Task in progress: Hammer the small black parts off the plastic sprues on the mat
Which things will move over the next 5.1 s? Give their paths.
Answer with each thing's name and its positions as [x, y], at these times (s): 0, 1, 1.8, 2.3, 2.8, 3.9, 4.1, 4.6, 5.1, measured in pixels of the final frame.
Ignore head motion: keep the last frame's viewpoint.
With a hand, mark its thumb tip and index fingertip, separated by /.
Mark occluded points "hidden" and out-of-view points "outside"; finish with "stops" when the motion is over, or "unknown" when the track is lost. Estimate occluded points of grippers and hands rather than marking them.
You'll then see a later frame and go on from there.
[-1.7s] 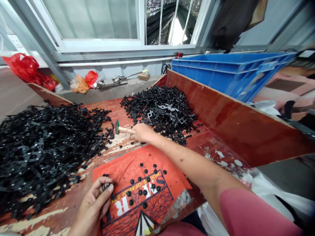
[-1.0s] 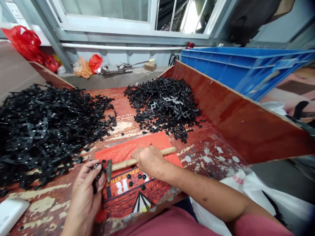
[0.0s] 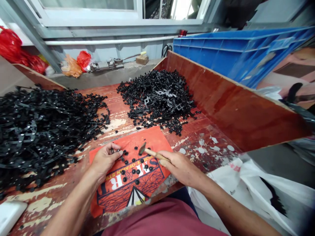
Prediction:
small hammer with wooden handle and green head: [155, 154] [137, 155] [147, 144] [125, 163] [124, 161] [144, 159] [140, 163] [142, 157] [137, 160]
black plastic sprue: [118, 154] [118, 155] [116, 155] [119, 177] [116, 175] [117, 166] stops
left hand: [127, 153]/[120, 150] [126, 152]/[121, 151] [121, 153]/[118, 150] [126, 166]/[124, 155] [127, 164]/[126, 166] [126, 163]/[121, 171] stops
right hand: [161, 159]/[158, 163] [145, 161]/[135, 149] [150, 150]/[142, 141] [132, 164]/[128, 166] [129, 166]/[125, 165] [151, 167]/[138, 152] [147, 170]/[137, 157] [147, 167]/[136, 151] [143, 168]/[133, 154]

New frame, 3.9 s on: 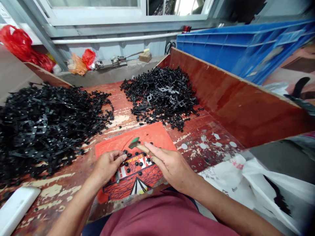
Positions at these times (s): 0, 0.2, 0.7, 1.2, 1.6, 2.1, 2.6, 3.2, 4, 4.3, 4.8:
small hammer with wooden handle and green head: [147, 151] [143, 155] [145, 149] [140, 152] [160, 136] [165, 145] [165, 145] [166, 146] [154, 138] [155, 136] [151, 142]
black plastic sprue: [121, 158] [121, 159] [121, 158] [122, 160] [121, 141] [127, 132] stops
left hand: [130, 155]/[125, 163] [128, 155]/[126, 162] [129, 157]/[127, 162] [128, 156]/[126, 162] [126, 146]/[124, 141] [139, 138]/[126, 132] [139, 138]/[127, 132] [138, 137]/[127, 129] [136, 138]/[125, 133] [139, 137]/[128, 132] [139, 136]/[129, 132]
right hand: [153, 158]/[141, 144] [149, 162]/[140, 149] [149, 158]/[140, 144] [146, 160]/[136, 147] [165, 143]/[157, 130] [170, 151]/[162, 140] [170, 152]/[162, 139] [170, 152]/[162, 138] [157, 142]/[150, 130] [159, 141]/[151, 128] [155, 148]/[149, 136]

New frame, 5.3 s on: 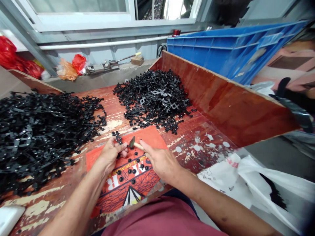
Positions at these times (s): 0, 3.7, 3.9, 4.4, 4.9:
small hammer with wooden handle and green head: [144, 148] [107, 167] [132, 151] [145, 168] [146, 168]
black plastic sprue: [118, 140] [25, 209] [65, 176] [98, 161] [102, 160]
left hand: [130, 144]/[120, 140] [41, 205]/[48, 194] [81, 174]/[74, 176] [116, 162]/[105, 160] [118, 162]/[107, 162]
right hand: [149, 153]/[141, 139] [112, 164]/[100, 165] [135, 157]/[127, 150] [152, 174]/[139, 166] [152, 174]/[140, 165]

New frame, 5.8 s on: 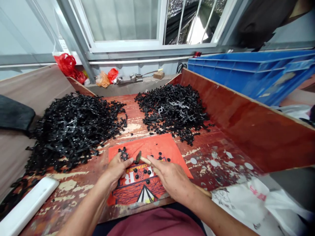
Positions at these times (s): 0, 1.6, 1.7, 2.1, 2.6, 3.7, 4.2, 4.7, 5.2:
small hammer with wooden handle and green head: [151, 163] [149, 159] [149, 164] [148, 166] [163, 154] [148, 155] [141, 154] [180, 155] [186, 153]
black plastic sprue: [124, 155] [122, 157] [122, 157] [123, 158] [123, 162] [127, 164] [127, 165] hidden hidden
right hand: [157, 168]/[146, 156] [154, 168]/[144, 153] [155, 167]/[146, 154] [155, 169]/[146, 156] [163, 160]/[155, 146] [152, 162]/[143, 148] [147, 158]/[139, 146] [184, 161]/[180, 160] [189, 160]/[186, 160]

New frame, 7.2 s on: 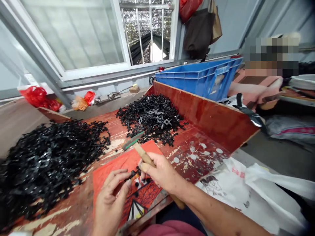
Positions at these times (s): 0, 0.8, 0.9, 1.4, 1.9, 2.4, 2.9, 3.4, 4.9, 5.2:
small hammer with wooden handle and green head: [147, 159] [140, 194] [140, 195] [154, 187] [154, 190] [138, 186] [139, 195] [141, 186] [159, 188] [155, 186]
black plastic sprue: [134, 174] [123, 227] [107, 235] [112, 200] [115, 198] [116, 201] [119, 198] [127, 208] [132, 213] [132, 214]
left hand: [129, 180]/[127, 174] [107, 220]/[114, 229] [97, 226]/[104, 225] [114, 195]/[113, 209] [119, 192]/[119, 202] [118, 192]/[121, 199] [118, 191]/[121, 200] [130, 196]/[120, 182] [133, 196]/[130, 213] [134, 198]/[130, 215]
right hand: [140, 164]/[140, 165] [130, 210]/[134, 204] [136, 208]/[135, 201] [158, 194]/[158, 200] [158, 195]/[153, 197] [142, 192]/[135, 187] [144, 198]/[139, 190] [133, 203]/[135, 197] [163, 192]/[150, 182] [161, 193]/[148, 180]

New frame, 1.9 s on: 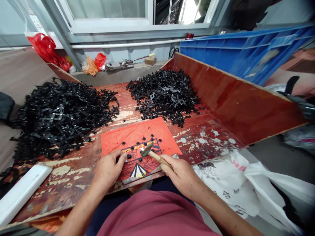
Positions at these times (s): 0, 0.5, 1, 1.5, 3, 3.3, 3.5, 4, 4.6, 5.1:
small hammer with wooden handle and green head: [159, 159] [145, 152] [143, 160] [148, 153] [165, 157] [163, 155] [156, 161] [156, 158] [162, 148] [151, 145]
black plastic sprue: [121, 158] [122, 160] [125, 159] [133, 167] [135, 172] [135, 173] [134, 173] [135, 172] [127, 156] [124, 150]
left hand: [125, 154]/[124, 162] [124, 154]/[125, 160] [124, 153]/[126, 161] [137, 158]/[127, 146] [138, 160]/[134, 172] [138, 161]/[133, 173] [138, 161]/[135, 172] [139, 160]/[134, 172] [128, 152]/[130, 151] [127, 149]/[126, 144]
right hand: [162, 164]/[156, 164] [148, 158]/[142, 152] [148, 163]/[144, 156] [139, 164]/[141, 160] [168, 162]/[157, 152] [167, 162]/[156, 149] [163, 167]/[152, 153] [162, 165]/[153, 151] [164, 154]/[155, 140] [148, 155]/[145, 151]

